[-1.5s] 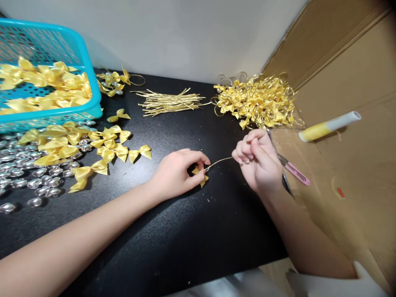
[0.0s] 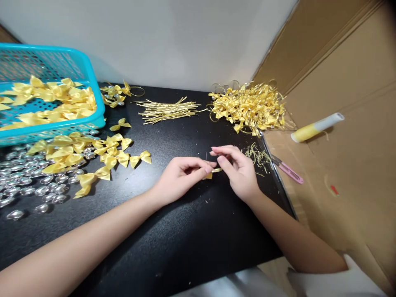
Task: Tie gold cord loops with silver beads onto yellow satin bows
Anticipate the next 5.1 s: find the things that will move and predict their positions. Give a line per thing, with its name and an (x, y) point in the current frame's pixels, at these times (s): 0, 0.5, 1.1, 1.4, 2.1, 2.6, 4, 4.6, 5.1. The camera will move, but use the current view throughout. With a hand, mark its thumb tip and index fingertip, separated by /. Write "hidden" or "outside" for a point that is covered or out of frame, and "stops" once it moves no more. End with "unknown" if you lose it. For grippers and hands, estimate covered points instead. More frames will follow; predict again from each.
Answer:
yellow satin bow with cord loop and bead: (209, 174) (202, 171) (193, 170) (195, 171) (198, 176) (194, 182) (200, 172) (203, 171) (204, 172)
length of gold cord: (216, 170) (208, 166) (201, 163) (203, 164) (203, 165) (203, 175) (209, 177) (210, 164) (211, 161)
left hand: (212, 169)/(213, 177) (205, 167)/(210, 172) (192, 158)/(203, 164) (194, 162)/(203, 169) (196, 170)/(201, 181) (198, 176)/(200, 189) (201, 169)/(203, 171) (207, 165)/(207, 163) (210, 162)/(209, 164)
right hand: (217, 159)/(210, 154) (212, 165)/(200, 164) (210, 168)/(200, 148) (212, 166)/(202, 149) (207, 165)/(206, 152) (205, 176)/(207, 168) (209, 166)/(208, 169) (212, 163)/(212, 166) (213, 159)/(213, 162)

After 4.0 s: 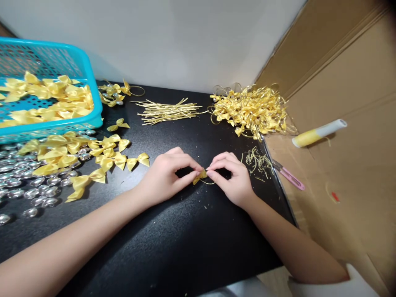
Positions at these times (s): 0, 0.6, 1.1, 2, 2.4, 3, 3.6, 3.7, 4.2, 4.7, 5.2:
length of gold cord: (209, 181) (210, 169) (211, 166) (214, 159) (218, 156) (218, 158) (219, 160) (218, 160) (217, 161) (219, 159) (220, 158)
left hand: (201, 173)/(203, 176) (207, 170)/(207, 167) (210, 167)/(209, 169) (203, 168)/(204, 163) (203, 168)/(204, 164) (204, 174)/(211, 163) (202, 175)/(205, 166) (202, 174)/(205, 167) (202, 172)/(203, 169) (202, 172)/(201, 171) (202, 172)/(198, 171)
right hand: (208, 171)/(208, 174) (212, 168)/(212, 171) (213, 164)/(213, 166) (223, 153)/(223, 157) (230, 148)/(229, 151) (230, 148)/(229, 150) (235, 142)/(237, 147) (235, 141)/(238, 147) (240, 138)/(242, 145) (246, 136)/(246, 143) (248, 136)/(247, 142)

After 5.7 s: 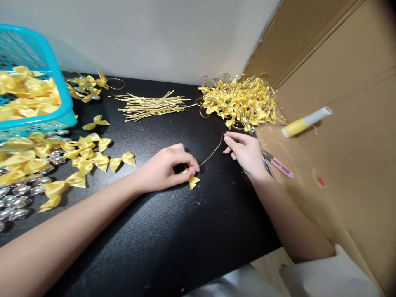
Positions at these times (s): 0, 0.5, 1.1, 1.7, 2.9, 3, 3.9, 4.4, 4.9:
yellow satin bow with cord loop and bead: (192, 178) (191, 180) (191, 181) (191, 180) (192, 181) (193, 181) (187, 184) (187, 184) (190, 178)
pink thread snips: (279, 165) (277, 165) (231, 177) (209, 182) (274, 166) (275, 165) (276, 169) stops
left hand: (194, 173)/(197, 176) (195, 174)/(202, 176) (189, 177)/(201, 175) (189, 178)/(201, 176) (191, 164)/(176, 170) (193, 169)/(174, 181) (183, 188)/(179, 199) (179, 183)/(179, 199) (182, 183)/(181, 195)
right hand: (223, 136)/(224, 134) (273, 170)/(277, 165) (239, 182)/(236, 181) (213, 186)/(212, 187) (273, 167)/(275, 168) (273, 166)/(275, 168) (195, 185)/(197, 194) (196, 180)/(194, 190) (196, 180)/(193, 184)

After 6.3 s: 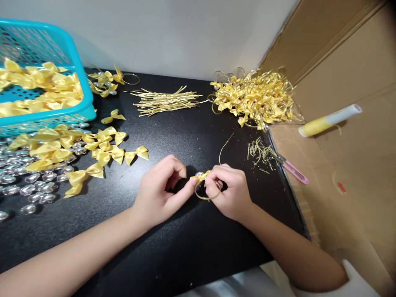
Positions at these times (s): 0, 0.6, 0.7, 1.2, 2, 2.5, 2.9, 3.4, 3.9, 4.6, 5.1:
left hand: (193, 178)/(185, 187) (195, 180)/(188, 188) (194, 179)/(186, 190) (195, 178)/(189, 181) (198, 181)/(194, 192) (197, 183)/(198, 187) (199, 180)/(196, 189) (191, 172)/(181, 189) (182, 168)/(174, 188) (191, 171)/(188, 184) (190, 163)/(185, 181)
right hand: (208, 179)/(214, 193) (207, 179)/(210, 193) (208, 179)/(212, 194) (207, 180)/(211, 195) (205, 180)/(212, 194) (211, 182)/(207, 186) (210, 177)/(213, 190) (207, 175)/(212, 188) (208, 176)/(217, 190) (209, 171)/(210, 187) (222, 164)/(218, 161)

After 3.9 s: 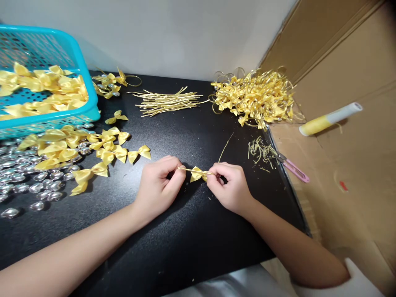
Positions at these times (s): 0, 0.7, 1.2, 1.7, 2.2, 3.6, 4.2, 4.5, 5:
yellow satin bow with cord loop and bead: (199, 174) (202, 174) (196, 174) (228, 150) (252, 87) hidden hidden hidden hidden
length of gold cord: (223, 149) (223, 149) (223, 149) (223, 149) (223, 149) (223, 149) (218, 161) (218, 165) hidden
left hand: (183, 166)/(176, 186) (192, 170)/(189, 182) (191, 162)/(186, 179) (192, 165)/(190, 178) (192, 167)/(190, 178) (135, 155)/(132, 146) (190, 173)/(189, 170) (192, 166)/(191, 166) (198, 163)/(196, 154)
right hand: (209, 174)/(218, 189) (209, 170)/(211, 186) (222, 162)/(218, 159) (236, 145)/(236, 148) (252, 84)/(256, 87) (227, 156)/(223, 157) (223, 142)/(223, 148) (219, 144)/(218, 150) (210, 148)/(207, 154)

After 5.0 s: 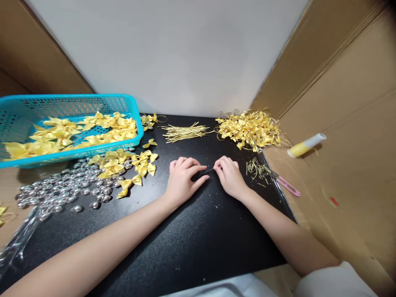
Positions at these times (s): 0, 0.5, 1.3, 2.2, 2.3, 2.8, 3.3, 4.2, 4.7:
yellow satin bow: hidden hidden (180, 172) (204, 178) (204, 180) (202, 174) (202, 177) (202, 180) (203, 180)
left hand: (208, 177)/(206, 170) (204, 172)/(202, 174) (181, 172)/(177, 168) (208, 180)/(207, 177) (208, 180)/(206, 179) (207, 178)/(206, 171) (206, 180)/(200, 179) (208, 180)/(198, 181) (207, 180)/(199, 182)
right hand: (216, 166)/(214, 171) (212, 171)/(210, 168) (211, 172)/(208, 172) (208, 178)/(207, 179) (208, 178)/(207, 179) (217, 171)/(216, 179) (207, 187)/(217, 198) (206, 187)/(220, 195) (207, 187)/(217, 198)

